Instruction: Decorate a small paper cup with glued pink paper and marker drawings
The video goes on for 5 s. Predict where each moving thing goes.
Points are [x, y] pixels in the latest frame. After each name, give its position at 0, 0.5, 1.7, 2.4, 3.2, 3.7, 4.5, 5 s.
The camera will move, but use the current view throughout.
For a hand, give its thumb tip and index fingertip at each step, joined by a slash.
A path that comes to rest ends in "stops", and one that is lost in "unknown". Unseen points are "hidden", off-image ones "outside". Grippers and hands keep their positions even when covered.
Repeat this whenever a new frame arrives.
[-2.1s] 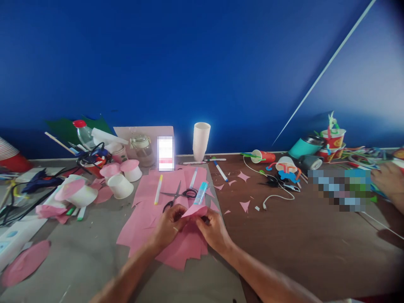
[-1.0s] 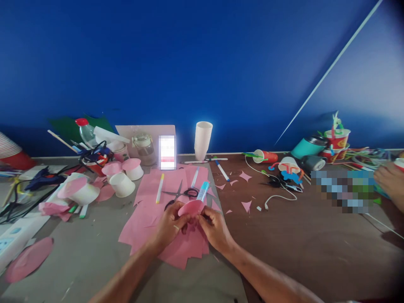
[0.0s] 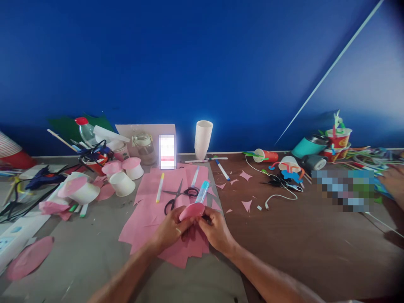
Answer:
pink paper circle: [192, 211] [191, 212] [199, 219] [185, 231] stops
blue glue stick: [202, 194] [202, 194] [202, 194] [202, 194] [215, 192] [192, 217] stops
blue glue stick cap: [206, 183] [206, 183] [206, 183] [206, 183] [211, 181] [176, 209] stops
left hand: [197, 218]/[194, 221] [197, 217]/[193, 223] [190, 215]/[185, 223] [185, 212]/[186, 212] [179, 202]/[178, 204] [183, 210]/[185, 212] [175, 201]/[178, 211] [178, 204]/[180, 211]
right hand: [196, 217]/[195, 222] [196, 218]/[198, 223] [203, 205]/[200, 212] [208, 202]/[203, 202] [218, 199]/[215, 190] [196, 222]/[192, 212] [200, 212]/[200, 229] [197, 219]/[197, 231]

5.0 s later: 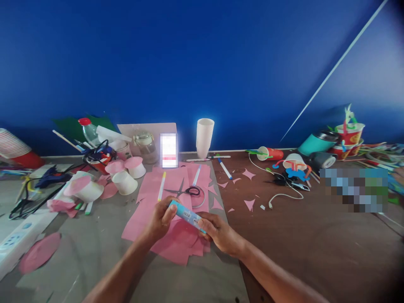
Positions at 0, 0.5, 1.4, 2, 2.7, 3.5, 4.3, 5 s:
blue glue stick: [191, 217] [202, 213] [192, 213] [191, 213] [192, 217] [191, 218] [211, 197] [201, 232]
blue glue stick cap: [176, 206] [154, 193] [162, 205] [169, 214] [170, 215] [171, 216] [164, 209] [175, 223]
left hand: [178, 203]/[181, 210] [148, 186]/[153, 190] unknown
right hand: [196, 218]/[198, 230] [207, 214]/[201, 215] [200, 223]/[202, 214] [200, 222]/[201, 214] [200, 212]/[198, 234] [202, 213]/[199, 228] [216, 204]/[213, 201] [200, 235]/[201, 232]

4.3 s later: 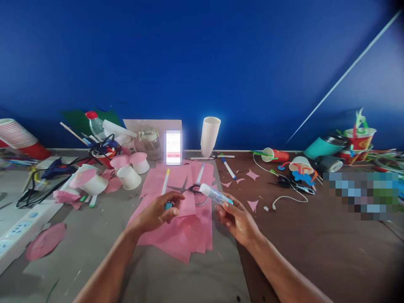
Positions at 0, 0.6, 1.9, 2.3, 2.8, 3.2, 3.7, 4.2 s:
blue glue stick: [216, 195] [206, 230] [198, 230] [200, 230] [212, 218] [205, 229] [209, 224] [212, 221]
blue glue stick cap: [169, 205] [178, 219] hidden hidden [180, 221] [181, 219] [182, 216] [180, 212]
left hand: [183, 210]/[184, 202] [188, 224]/[191, 220] [189, 220]/[189, 228] [187, 218]/[181, 230] [190, 219]/[187, 227] [189, 218]/[181, 230] [187, 217]/[185, 221] [189, 209]/[189, 215]
right hand: [221, 202]/[217, 200] [203, 233]/[204, 230] [194, 237]/[199, 236] [197, 227]/[205, 232] [212, 213]/[213, 215] [203, 231]/[204, 228] [209, 225]/[210, 224] [212, 221]/[213, 220]

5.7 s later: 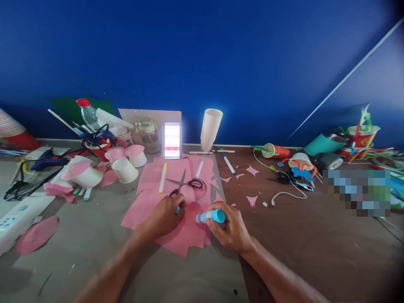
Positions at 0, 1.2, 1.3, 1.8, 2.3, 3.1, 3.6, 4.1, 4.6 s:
blue glue stick: [210, 216] [209, 209] [220, 204] [210, 220] [203, 224] [202, 224] [198, 225] [208, 221] [206, 228]
left hand: [181, 207]/[184, 208] [181, 210]/[180, 217] [181, 210]/[180, 217] [182, 210]/[181, 218] [183, 210]/[180, 218] [182, 212]/[181, 220] [182, 212]/[178, 220] [185, 214]/[182, 220] [187, 208]/[185, 216]
right hand: [208, 218]/[209, 216] [211, 207]/[211, 208] [220, 199]/[219, 201] [206, 221]/[208, 221] [201, 227]/[201, 225] [200, 227]/[200, 224] [197, 227]/[197, 223] [206, 224]/[207, 222] [204, 230]/[203, 228]

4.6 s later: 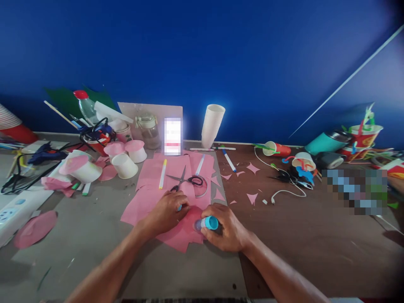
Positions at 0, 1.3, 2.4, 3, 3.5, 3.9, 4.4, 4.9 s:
blue glue stick: [206, 224] [216, 215] [200, 218] [213, 209] [211, 213] [209, 216] [208, 220] [209, 213]
left hand: [187, 205]/[185, 212] [184, 206]/[178, 212] [186, 206]/[180, 214] [183, 206]/[176, 211] [192, 200]/[189, 204] [186, 201]/[185, 207] [191, 203]/[188, 207] [182, 209]/[183, 212]
right hand: [204, 226]/[204, 224] [216, 216]/[216, 214] [196, 222]/[196, 219] [213, 210]/[213, 206] [208, 217]/[209, 214] [207, 219]/[207, 216] [205, 224]/[204, 221] [206, 216]/[205, 211]

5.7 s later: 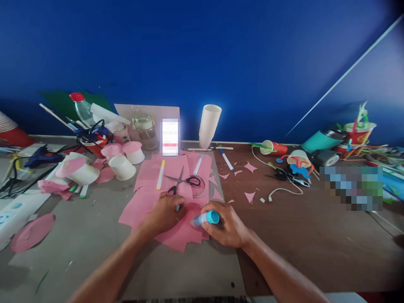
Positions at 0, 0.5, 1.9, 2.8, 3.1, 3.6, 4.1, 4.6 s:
pink paper circle: [193, 215] [192, 214] [192, 217] [192, 224] [194, 223] [191, 212] [190, 207] [192, 211]
blue glue stick: [206, 218] [199, 219] [203, 219] [209, 210] [206, 215] [206, 208] [206, 201] [205, 210]
blue glue stick cap: [178, 207] [178, 209] [177, 207] [177, 209] [179, 208] [175, 203] [174, 200] [177, 205]
left hand: [182, 206]/[177, 213] [183, 209]/[179, 217] [182, 207]/[179, 214] [181, 210]/[182, 213] [187, 209]/[190, 208] [182, 198]/[181, 206] [182, 195]/[181, 203] [184, 199]/[185, 206]
right hand: [204, 221]/[204, 218] [196, 224]/[195, 220] [202, 224]/[200, 220] [209, 211]/[209, 208] [203, 220]/[203, 215] [202, 212]/[202, 205] [206, 202]/[205, 198] [201, 216]/[200, 207]

